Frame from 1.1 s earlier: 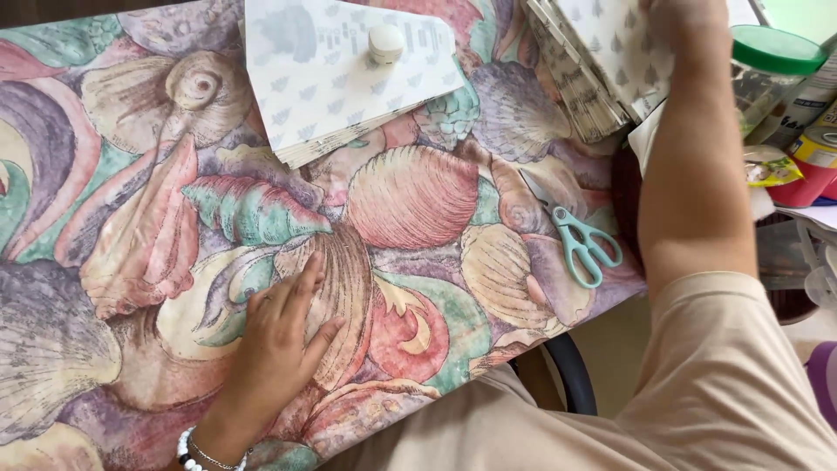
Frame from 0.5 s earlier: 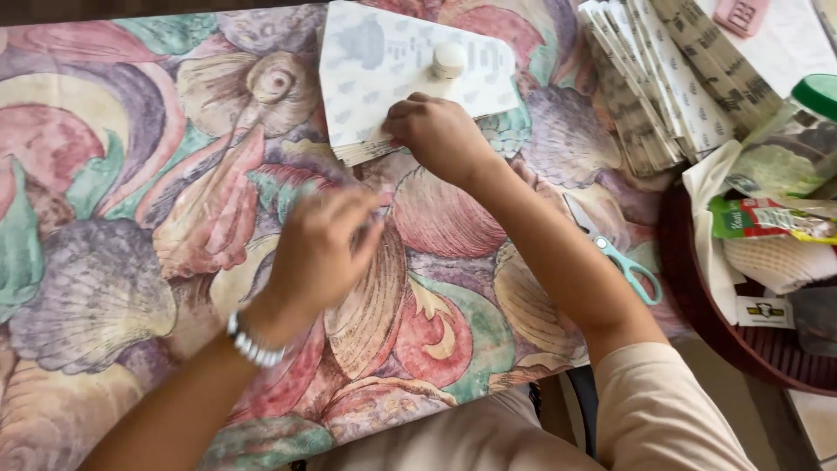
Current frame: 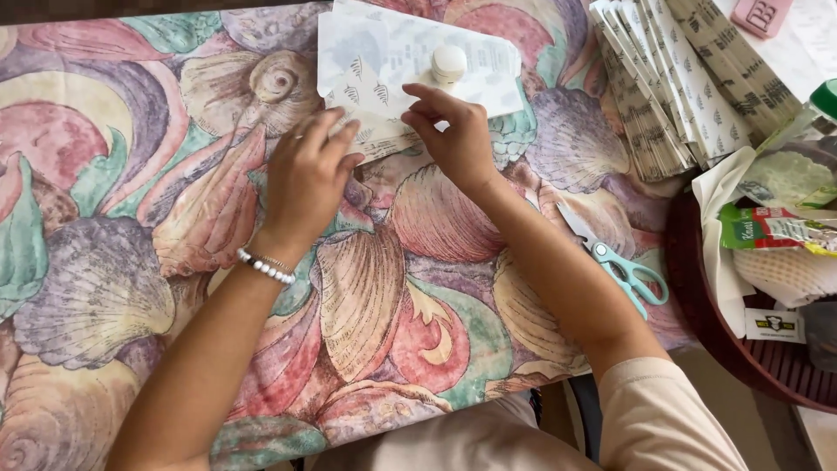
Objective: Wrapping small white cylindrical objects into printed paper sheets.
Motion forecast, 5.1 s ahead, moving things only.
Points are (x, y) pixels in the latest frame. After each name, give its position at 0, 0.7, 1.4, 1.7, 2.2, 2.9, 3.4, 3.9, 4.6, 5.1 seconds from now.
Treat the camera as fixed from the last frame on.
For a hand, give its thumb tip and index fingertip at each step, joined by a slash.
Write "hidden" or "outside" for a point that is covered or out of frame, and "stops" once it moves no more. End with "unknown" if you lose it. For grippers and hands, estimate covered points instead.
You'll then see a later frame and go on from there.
small white cylindrical jar: (449, 63) (449, 63) (449, 63) (449, 63) (449, 63) (386, 128) (428, 67) (428, 67) hidden hidden
thin bunch of printed paper sheets: (412, 68) (404, 70) (411, 79) (403, 75) (339, 157) (330, 169) (303, 177) (333, 179) (352, 180) (360, 181)
left hand: (360, 151)/(353, 131) (358, 129)/(367, 121) (362, 135)/(357, 123) (358, 117)/(346, 120) (275, 142)/(287, 152) (289, 187)/(276, 169) (223, 168)/(228, 154) (235, 191)/(237, 165) (241, 208)/(245, 197) (255, 190)/(266, 171)
right hand: (407, 112)/(403, 95) (389, 130)/(385, 125) (403, 110)/(402, 103) (382, 135)/(390, 93) (336, 237)/(315, 213) (372, 145)/(367, 133) (418, 111)/(443, 58) (441, 185)/(487, 97) (453, 193)/(503, 120) (462, 188)/(512, 117)

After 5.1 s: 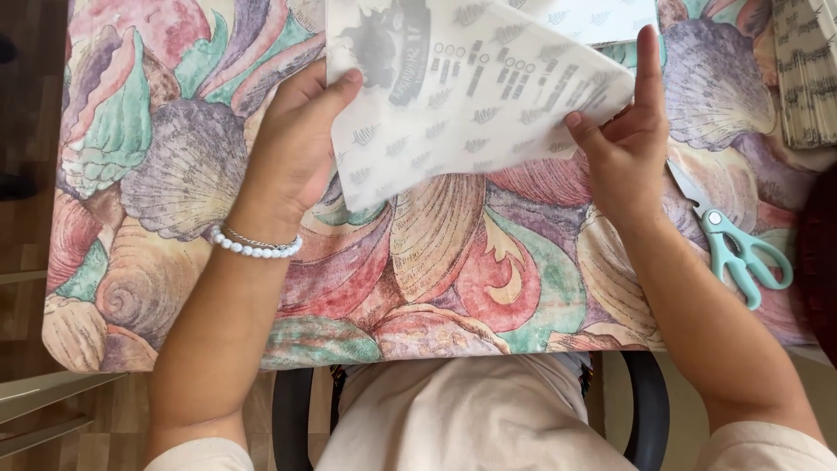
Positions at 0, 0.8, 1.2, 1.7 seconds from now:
thin bunch of printed paper sheets: (464, 85) (451, 79) (456, 85) (446, 87)
left hand: (358, 74)/(370, 57) (344, 80)/(347, 71) (336, 86)/(342, 77) (324, 86)/(334, 98)
right hand: (568, 117)/(653, 33) (547, 118)/(629, 43) (542, 120)/(620, 52) (533, 127)/(556, 89)

